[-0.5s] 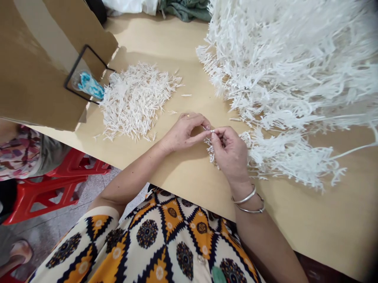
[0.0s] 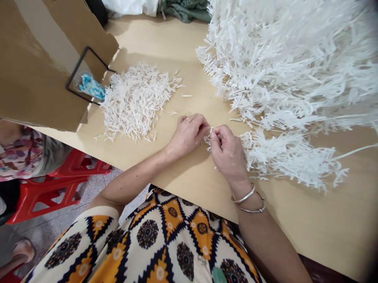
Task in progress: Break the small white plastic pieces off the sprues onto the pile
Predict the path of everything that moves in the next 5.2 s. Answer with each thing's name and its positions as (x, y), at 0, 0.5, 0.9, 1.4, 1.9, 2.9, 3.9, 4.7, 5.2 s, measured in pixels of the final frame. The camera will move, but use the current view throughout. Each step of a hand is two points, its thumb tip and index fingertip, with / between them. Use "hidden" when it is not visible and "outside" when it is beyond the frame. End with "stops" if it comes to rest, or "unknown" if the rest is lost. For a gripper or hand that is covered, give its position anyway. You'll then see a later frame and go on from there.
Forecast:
left hand: (208, 128)/(206, 130) (183, 102)/(180, 101) (215, 127)/(210, 125) (207, 120)/(206, 123) (203, 122)/(208, 121) (209, 123)/(215, 113) (191, 112)/(194, 115) (201, 122)/(211, 116) (205, 131)/(219, 121)
right hand: (213, 135)/(213, 139) (211, 135)/(212, 140) (221, 131)/(223, 134) (212, 133)/(214, 137) (212, 134)/(214, 138) (216, 128)/(216, 133) (207, 135)/(209, 139) (215, 132)/(216, 138) (213, 133)/(214, 137)

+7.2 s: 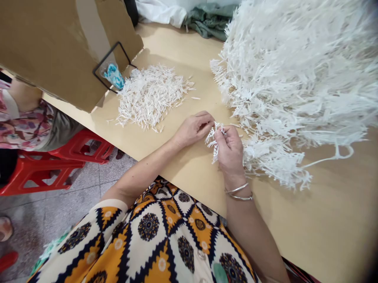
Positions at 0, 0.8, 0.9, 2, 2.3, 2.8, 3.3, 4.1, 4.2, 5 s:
left hand: (215, 122)/(213, 129) (218, 134)/(224, 131) (221, 138)/(227, 136) (212, 128)/(211, 123) (214, 129)/(215, 125) (213, 130)/(213, 130) (205, 123)/(204, 129) (211, 125)/(214, 120) (214, 129)/(214, 128) (196, 114)/(191, 104)
right hand: (216, 130)/(217, 136) (250, 127)/(245, 133) (249, 127)/(244, 133) (222, 129)/(224, 129) (223, 128)/(226, 129) (220, 129)/(222, 132) (212, 135)/(211, 137) (221, 129)/(223, 131) stops

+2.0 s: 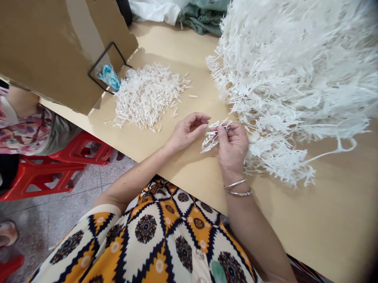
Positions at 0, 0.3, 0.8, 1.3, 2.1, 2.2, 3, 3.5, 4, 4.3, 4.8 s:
small white plastic piece: hidden hidden hidden hidden hidden hidden hidden hidden (207, 123) (201, 117) (201, 116)
left hand: (209, 126)/(208, 121) (211, 127)/(212, 123) (211, 129)/(211, 128) (203, 121)/(202, 127) (209, 123)/(211, 118) (212, 127)/(211, 126) (194, 113)/(188, 103) (214, 129)/(209, 130) (212, 128)/(203, 130) (205, 120)/(199, 126) (201, 118)/(199, 109)
right hand: (219, 126)/(222, 127) (221, 126)/(224, 127) (218, 127)/(220, 130) (210, 133)/(209, 135) (219, 126)/(221, 129) (217, 127)/(219, 129) (220, 127)/(221, 129) (220, 128)/(224, 122) (207, 133)/(220, 117) (214, 130)/(225, 119) (212, 132)/(228, 119)

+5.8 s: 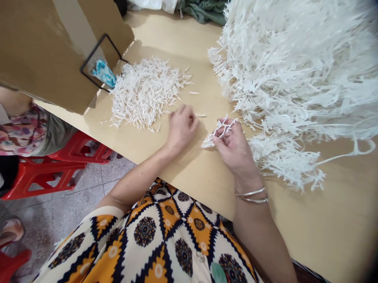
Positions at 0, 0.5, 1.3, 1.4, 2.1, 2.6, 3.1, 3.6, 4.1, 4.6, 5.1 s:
left hand: (193, 117)/(192, 122) (202, 120)/(206, 120) (218, 131)/(208, 132) (217, 131)/(208, 133) (206, 120)/(206, 115) (216, 133)/(208, 129) (215, 132)/(209, 130) (217, 131)/(206, 133) (202, 115)/(194, 117) (195, 112)/(195, 102) (216, 134)/(210, 136)
right hand: (212, 136)/(218, 121) (213, 132)/(227, 117) (214, 132)/(225, 117) (214, 133)/(224, 118) (216, 130)/(231, 116) (216, 129)/(228, 116) (215, 130)/(226, 117) (217, 131)/(225, 119) (222, 127)/(235, 116) (221, 127)/(233, 117) (218, 127)/(228, 118)

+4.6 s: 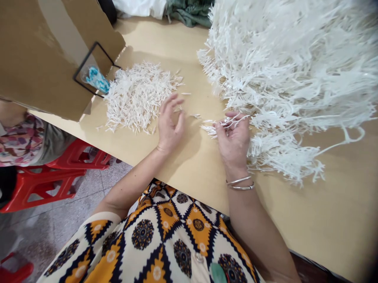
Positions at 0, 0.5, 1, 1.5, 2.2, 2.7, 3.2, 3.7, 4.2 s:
left hand: (188, 113)/(187, 103) (209, 133)/(205, 135) (185, 108)/(172, 101) (206, 126)/(202, 126) (209, 129)/(204, 130) (205, 129)/(201, 131) (207, 127)/(203, 129) (211, 136)/(208, 138) (198, 120)/(194, 116)
right hand: (214, 125)/(225, 116) (212, 126)/(221, 117) (221, 124)/(229, 114) (221, 122)/(229, 114) (211, 127)/(218, 119) (216, 122)/(225, 114) (208, 127)/(215, 121) (221, 121)/(229, 115) (213, 125)/(222, 118)

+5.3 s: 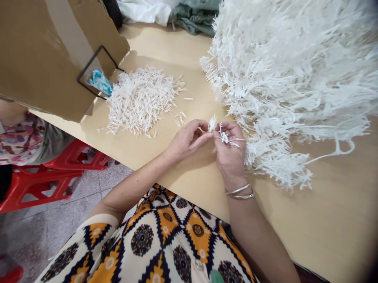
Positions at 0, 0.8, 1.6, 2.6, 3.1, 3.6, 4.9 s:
left hand: (213, 135)/(207, 131) (213, 146)/(207, 148) (211, 134)/(201, 133) (203, 126)/(199, 124) (210, 131)/(202, 132) (211, 132)/(203, 131) (194, 119)/(185, 109)
right hand: (211, 133)/(219, 126) (222, 127)/(232, 122) (205, 135)/(212, 127) (207, 134)/(216, 127) (206, 132)/(214, 128) (207, 133)/(215, 127) (212, 131)/(220, 126)

